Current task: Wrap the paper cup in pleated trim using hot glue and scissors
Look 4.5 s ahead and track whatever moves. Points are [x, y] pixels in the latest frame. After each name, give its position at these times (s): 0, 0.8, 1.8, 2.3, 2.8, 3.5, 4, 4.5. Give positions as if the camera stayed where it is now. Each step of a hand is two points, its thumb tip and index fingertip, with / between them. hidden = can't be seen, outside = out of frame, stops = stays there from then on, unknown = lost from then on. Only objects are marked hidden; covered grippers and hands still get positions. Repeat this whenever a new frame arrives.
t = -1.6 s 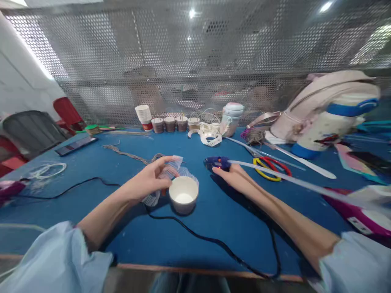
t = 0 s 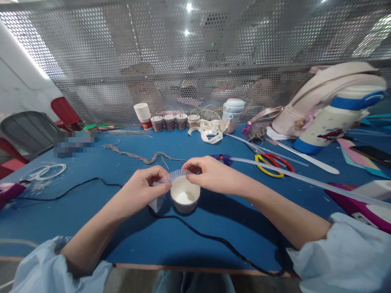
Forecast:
sheer pleated trim: [170, 177] [171, 181] [171, 181] [171, 181] [169, 179] [168, 174] [161, 170] [167, 173]
left hand: [171, 183]/[167, 188] [168, 189]/[168, 193] [169, 190]/[165, 193] [170, 188]/[166, 192] [170, 185]/[166, 189] [169, 172]/[164, 177] [168, 169]/[167, 162] [166, 176]/[170, 177]
right hand: [188, 176]/[182, 174] [188, 176]/[187, 180] [184, 176]/[183, 181] [180, 179]/[182, 182] [174, 173]/[183, 177] [199, 198]/[193, 186] [189, 197]/[191, 197] [194, 193]/[191, 184]

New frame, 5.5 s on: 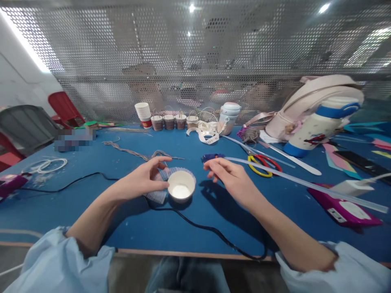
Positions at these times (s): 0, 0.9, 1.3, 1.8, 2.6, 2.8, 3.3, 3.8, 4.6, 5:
sheer pleated trim: [162, 177] [169, 170] [169, 172] [169, 171] [156, 180] [156, 185] [164, 177] [165, 174] [163, 174] [162, 174]
blue hot glue gun: [213, 159] [216, 163] [208, 154] [201, 160] [197, 163] [196, 163] [195, 163] [206, 155] [193, 186] [191, 188]
left hand: [170, 184]/[173, 161] [172, 174]/[178, 162] [178, 170]/[179, 161] [168, 175]/[175, 162] [178, 167]/[182, 169] [180, 168]/[180, 169] [177, 172]/[177, 172] [178, 171]/[176, 174] [175, 171]/[177, 172] [169, 175]/[170, 176]
right hand: [210, 163]/[204, 170] [213, 170]/[216, 171] [203, 164]/[203, 165] [193, 167]/[199, 179] [191, 170]/[193, 179] [191, 169]/[193, 178] [190, 169]/[191, 177] [202, 157]/[198, 165] [194, 200]/[205, 204] [191, 202]/[203, 204]

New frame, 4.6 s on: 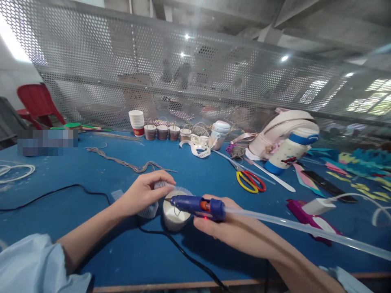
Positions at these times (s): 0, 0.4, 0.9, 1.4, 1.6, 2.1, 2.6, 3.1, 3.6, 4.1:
sheer pleated trim: [159, 189] [158, 189] [156, 191] [158, 190] [159, 190] [161, 183] [160, 186] [162, 186] [162, 181] [161, 181]
blue hot glue gun: [199, 207] [196, 209] [193, 209] [193, 216] [191, 221] [193, 220] [192, 220] [190, 219] [188, 219] [189, 213]
left hand: [172, 187]/[174, 187] [165, 190]/[166, 191] [166, 189]/[172, 191] [169, 188]/[174, 190] [173, 187]/[177, 188] [175, 181]/[177, 181] [168, 190]/[172, 187] [176, 186]/[176, 187] [176, 183]/[174, 182] [177, 181]/[173, 180]
right hand: [194, 220]/[205, 224] [191, 223]/[202, 224] [188, 221]/[199, 224] [190, 227]/[198, 230] [188, 232]/[191, 229] [192, 231]/[193, 226] [191, 232]/[192, 226] [191, 233]/[191, 228] [196, 228]/[190, 226] [189, 222]/[187, 218]

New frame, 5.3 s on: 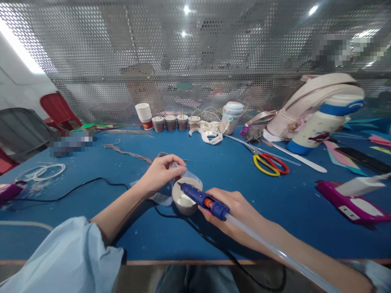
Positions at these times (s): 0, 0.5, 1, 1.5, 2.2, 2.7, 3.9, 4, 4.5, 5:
blue hot glue gun: [205, 202] [205, 202] [206, 201] [207, 196] [208, 197] [245, 180] [201, 213] [202, 214] [202, 210] [199, 212]
right hand: [205, 206]/[207, 209] [206, 208]/[205, 208] [205, 206]/[206, 209] [202, 201]/[212, 212] [202, 204]/[205, 212] [230, 184]/[226, 198] [211, 217]/[207, 218] [209, 217]/[207, 218] [213, 213]/[209, 214] [207, 214]/[206, 218]

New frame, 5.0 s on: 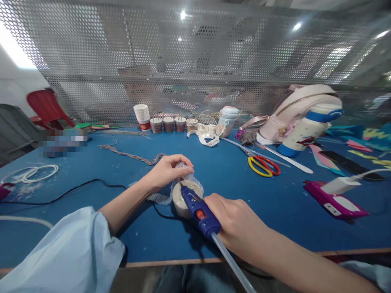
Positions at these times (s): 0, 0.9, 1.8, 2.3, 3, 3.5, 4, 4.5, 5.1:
sheer pleated trim: [180, 170] [179, 170] [179, 171] [179, 171] [180, 172] [180, 172] [180, 172] [180, 173] [173, 178]
blue hot glue gun: [200, 212] [201, 213] [201, 213] [202, 212] [204, 212] [207, 203] [209, 198] [213, 203] [226, 166]
left hand: [196, 170]/[191, 169] [195, 170]/[190, 170] [194, 171]/[190, 171] [194, 171]/[190, 171] [196, 173]/[192, 173] [196, 173]/[192, 173] [197, 173]/[192, 173] [196, 173]/[192, 173] [186, 176]/[185, 176]
right hand: [208, 213]/[207, 217] [210, 215]/[207, 218] [207, 220]/[206, 221] [206, 218]/[205, 219] [202, 219]/[206, 222] [200, 209]/[211, 219] [201, 206]/[212, 222] [203, 211]/[219, 228] [221, 169]/[221, 176]

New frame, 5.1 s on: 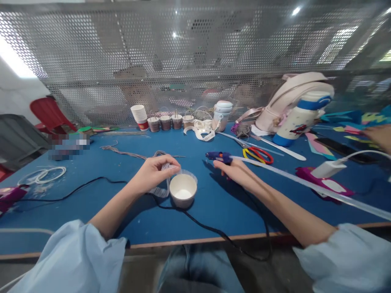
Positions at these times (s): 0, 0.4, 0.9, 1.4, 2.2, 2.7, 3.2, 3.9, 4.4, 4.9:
sheer pleated trim: [169, 170] [163, 181] [164, 183] [164, 179] [168, 175] [171, 174] [172, 176] [174, 176] [172, 176] [172, 174]
left hand: [180, 168]/[179, 169] [171, 180]/[173, 179] [168, 186]/[171, 184] [167, 183]/[172, 182] [169, 178]/[172, 178] [172, 177]/[176, 178] [171, 177]/[176, 178] [173, 181]/[178, 181] [171, 180]/[177, 177] [178, 177]/[178, 167]
right hand: [215, 161]/[216, 168] [219, 168]/[220, 168] [202, 205]/[191, 194] [190, 192]/[191, 198] [185, 170]/[178, 172] [185, 174]/[181, 176] [182, 176]/[181, 177] [185, 180]/[184, 181] [185, 175]/[182, 179] [187, 175]/[184, 178]

